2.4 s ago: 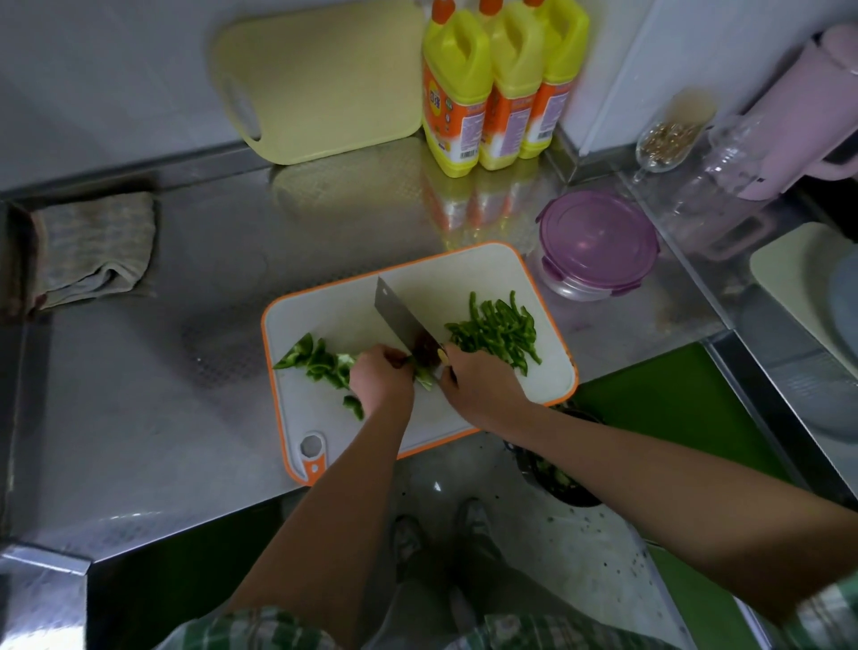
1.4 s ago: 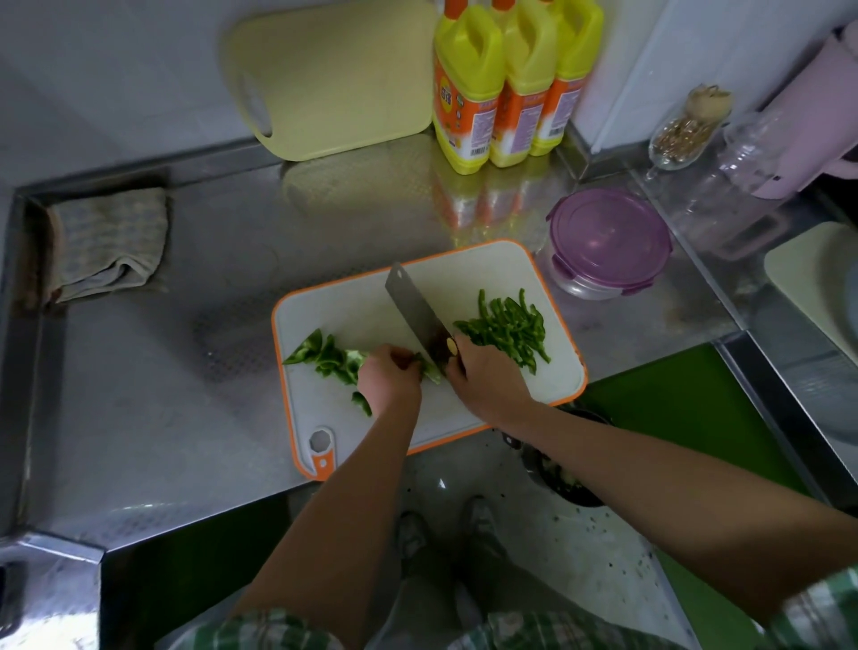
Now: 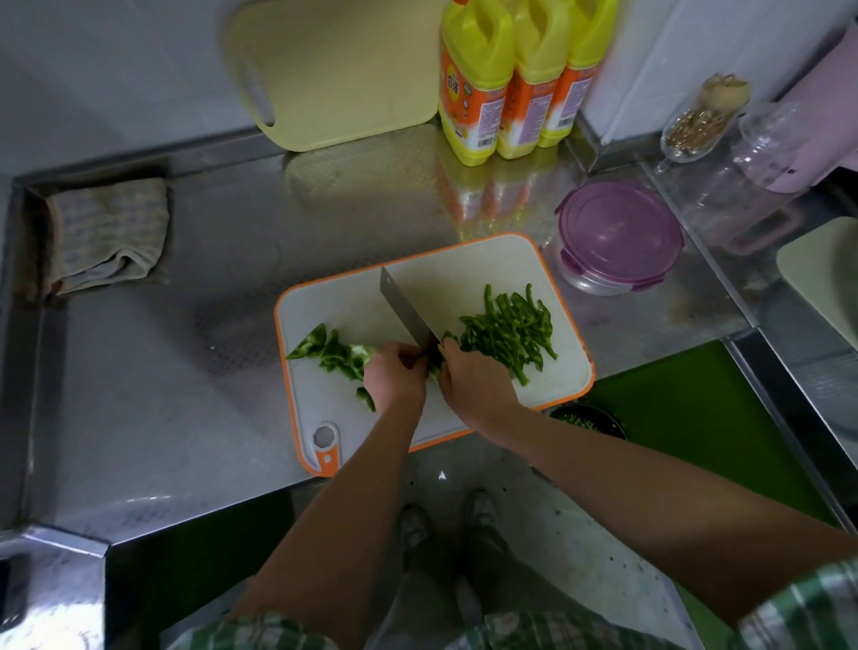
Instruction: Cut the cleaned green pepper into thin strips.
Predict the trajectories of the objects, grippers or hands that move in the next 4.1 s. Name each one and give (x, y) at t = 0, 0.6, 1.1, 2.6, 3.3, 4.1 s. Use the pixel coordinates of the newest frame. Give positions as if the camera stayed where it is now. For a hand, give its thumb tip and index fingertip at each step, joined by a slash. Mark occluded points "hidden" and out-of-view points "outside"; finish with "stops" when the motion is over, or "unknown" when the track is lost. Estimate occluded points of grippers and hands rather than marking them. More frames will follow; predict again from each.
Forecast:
steel cleaver with dark handle: (413, 320) (425, 319) (425, 330) (433, 325) (450, 320) (430, 326)
left hand: (422, 356)/(417, 350) (420, 362)/(416, 353) (418, 363)/(414, 354) (424, 363)/(421, 359) (372, 354)/(373, 345) (372, 363)/(360, 351)
right hand: (445, 358)/(448, 351) (458, 359)/(464, 359) (452, 366)/(459, 371) (465, 361)/(473, 369) (471, 353)/(476, 359) (457, 357)/(467, 368)

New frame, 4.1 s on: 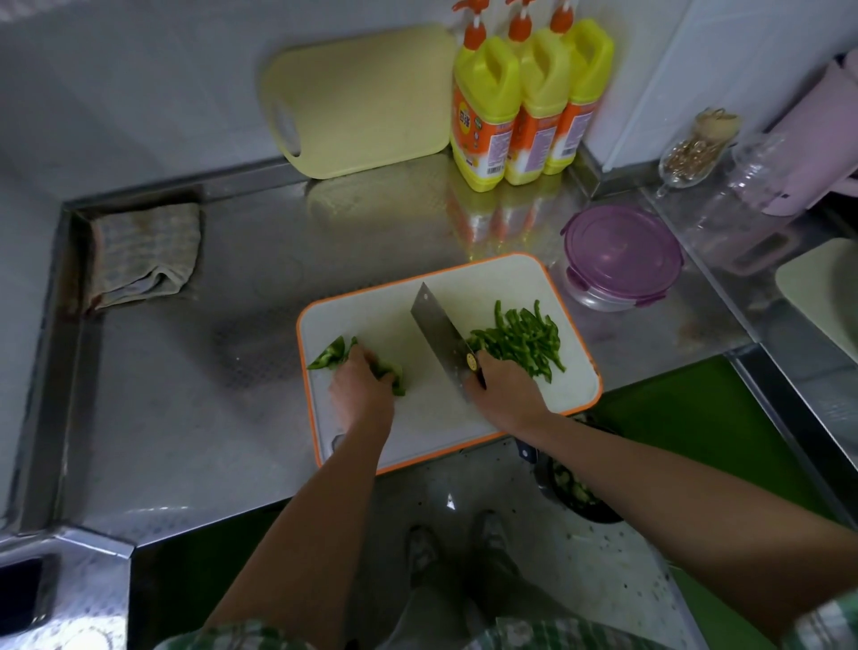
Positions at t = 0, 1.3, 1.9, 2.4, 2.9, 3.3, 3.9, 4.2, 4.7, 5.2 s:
steel cleaver with dark handle: (444, 338) (447, 340) (438, 336) (438, 327) (441, 339) (428, 333) (436, 330) (442, 335) (443, 340) (427, 330)
large green pepper piece: (383, 374) (436, 374) stops
left hand: (388, 374)/(377, 362) (425, 372)/(420, 365) (424, 371)/(424, 364) (430, 373)/(424, 367) (428, 372)/(422, 367) (424, 373)/(420, 367) (432, 372)/(424, 366) stops
right hand: (470, 368)/(479, 379) (473, 370)/(483, 378) (462, 373)/(465, 365) (464, 356)/(468, 352) (468, 367)/(469, 355) (457, 365)/(458, 355) (466, 361)/(471, 364) (469, 364)/(474, 363) (470, 369)/(480, 374) (458, 369)/(460, 362)

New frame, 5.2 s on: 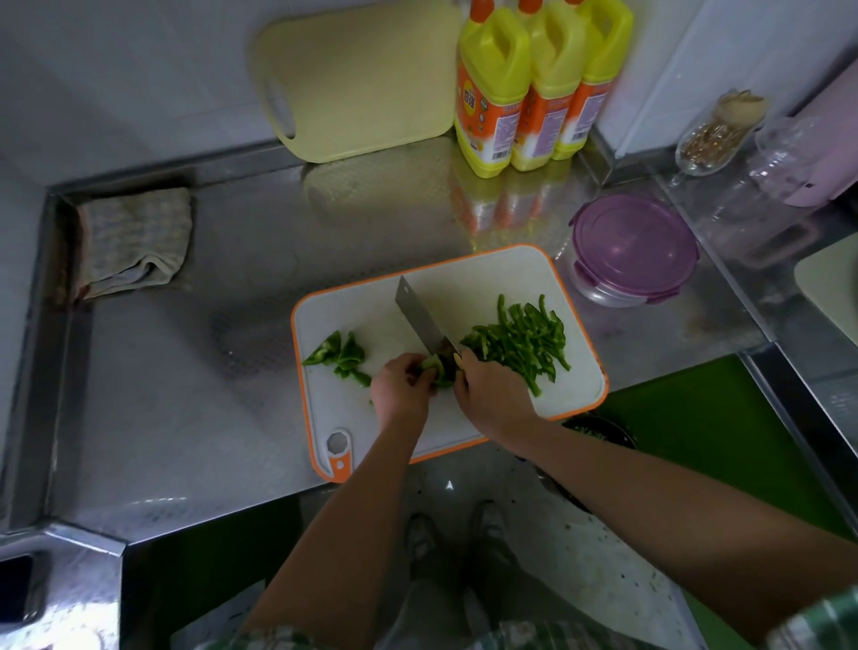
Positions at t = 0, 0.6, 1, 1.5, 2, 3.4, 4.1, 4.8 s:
right hand: (458, 367)/(461, 360) (468, 363)/(478, 371) (471, 366)/(480, 372) (464, 371)/(469, 372) (465, 363)/(473, 369) (466, 360)/(475, 366) (453, 364)/(458, 366) (460, 362)/(472, 373)

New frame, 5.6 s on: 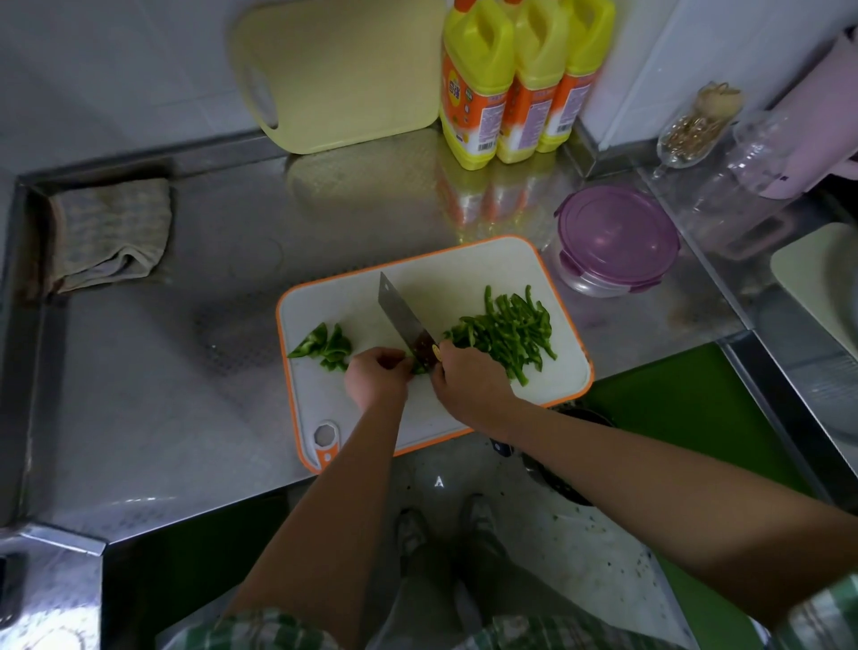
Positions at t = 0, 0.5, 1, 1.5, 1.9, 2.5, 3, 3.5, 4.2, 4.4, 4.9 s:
steel cleaver with dark handle: (408, 324) (408, 316) (419, 315) (414, 317) (406, 316) (431, 307) (418, 318) (415, 317) (413, 321) (439, 316) (433, 319)
left hand: (408, 359)/(401, 353) (410, 368)/(408, 358) (410, 350)/(403, 357) (409, 352)/(407, 356) (408, 354)/(406, 356) (418, 347)/(406, 352) (414, 354)/(410, 355) (415, 357)/(414, 352) (384, 346)/(387, 345) (369, 358)/(372, 358) (358, 390)/(341, 378)
right hand: (437, 357)/(444, 361) (434, 347)/(440, 350) (445, 352)/(453, 358) (434, 356)/(443, 364) (433, 356)/(438, 364) (450, 339)/(456, 342) (448, 351)/(455, 355) (442, 353)/(451, 360) (442, 351)/(450, 361) (459, 346)/(468, 354) (463, 354)/(468, 364)

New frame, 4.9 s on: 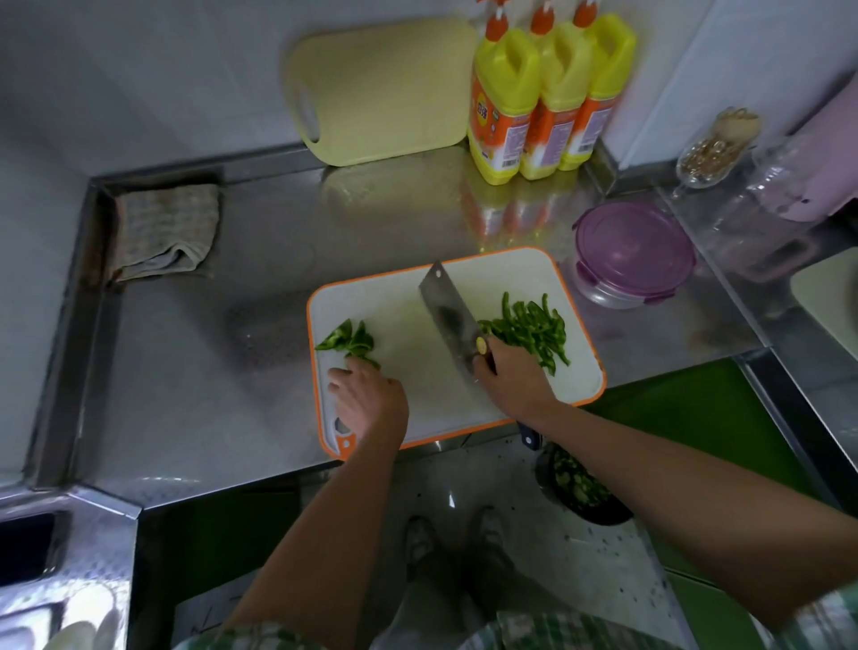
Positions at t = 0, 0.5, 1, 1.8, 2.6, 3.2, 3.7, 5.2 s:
steel cleaver with dark handle: (452, 319) (449, 322) (432, 337) (414, 343) (417, 343) (410, 341) (433, 328) (432, 314)
small green pepper piece: hidden (406, 387) (428, 380) (429, 387) (431, 389) (430, 389) (429, 388) hidden
dark green pepper chunk: (362, 335) (362, 335) (362, 335) (362, 335) (362, 335) (362, 335) (362, 335) (398, 340)
left hand: (378, 383)/(363, 370) (398, 383)/(392, 367) (424, 382)/(419, 377) (416, 383)/(422, 376) (419, 384)/(420, 379) (416, 383)/(418, 378) (409, 375)/(410, 377) (395, 344)/(379, 343)
right hand: (479, 353)/(483, 363) (474, 357)/(482, 368) (462, 370)/(472, 377) (445, 380)/(450, 380) (447, 377)/(453, 378) (442, 376)/(446, 380) (457, 361)/(464, 366) (454, 345)/(462, 347)

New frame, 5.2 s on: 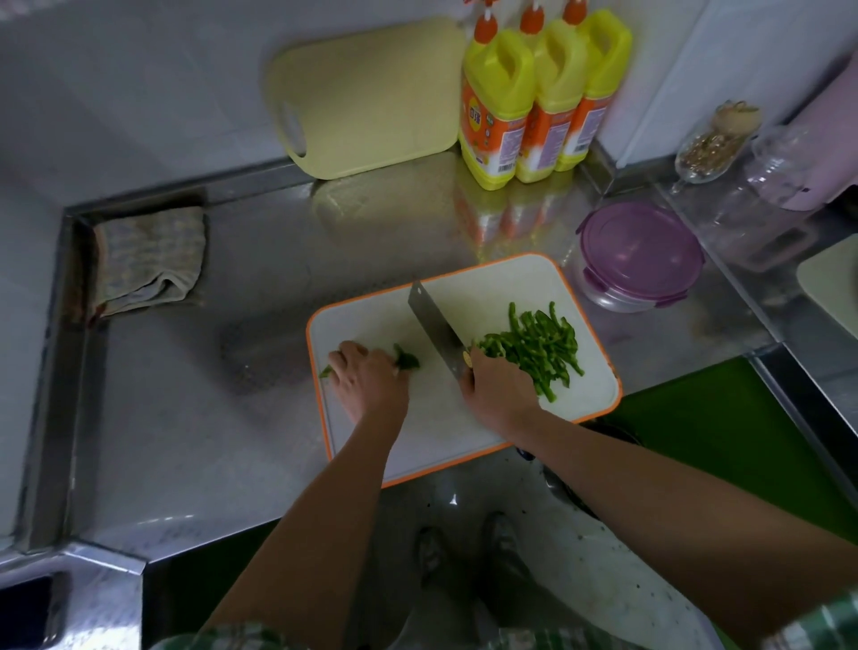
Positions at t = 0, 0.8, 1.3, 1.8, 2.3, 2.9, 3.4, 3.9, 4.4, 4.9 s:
steel cleaver with dark handle: (440, 332) (451, 339) (458, 356) (460, 354) (451, 354) (447, 351) (438, 351) (437, 338) (445, 348) (442, 339)
dark green pepper chunk: (404, 359) (440, 367) (431, 377) (442, 373) (447, 388) (446, 388) (445, 389) (446, 389) (449, 389) (439, 384)
left hand: (402, 365)/(385, 365) (436, 371)/(430, 371) (436, 383)/(416, 390) (435, 374)/(430, 385) (439, 385)/(431, 390) (437, 384)/(433, 390) (435, 387)/(437, 394) (437, 387)/(433, 391) (437, 383)/(435, 388) (429, 381)/(426, 384)
right hand: (464, 364)/(472, 365) (477, 374)/(489, 388) (489, 390)/(497, 402) (494, 386)/(502, 399) (479, 389)/(489, 401) (477, 387)/(485, 395) (466, 387)/(469, 386) (464, 370)/(471, 376) (474, 385)/(481, 391) (469, 376)/(479, 386)

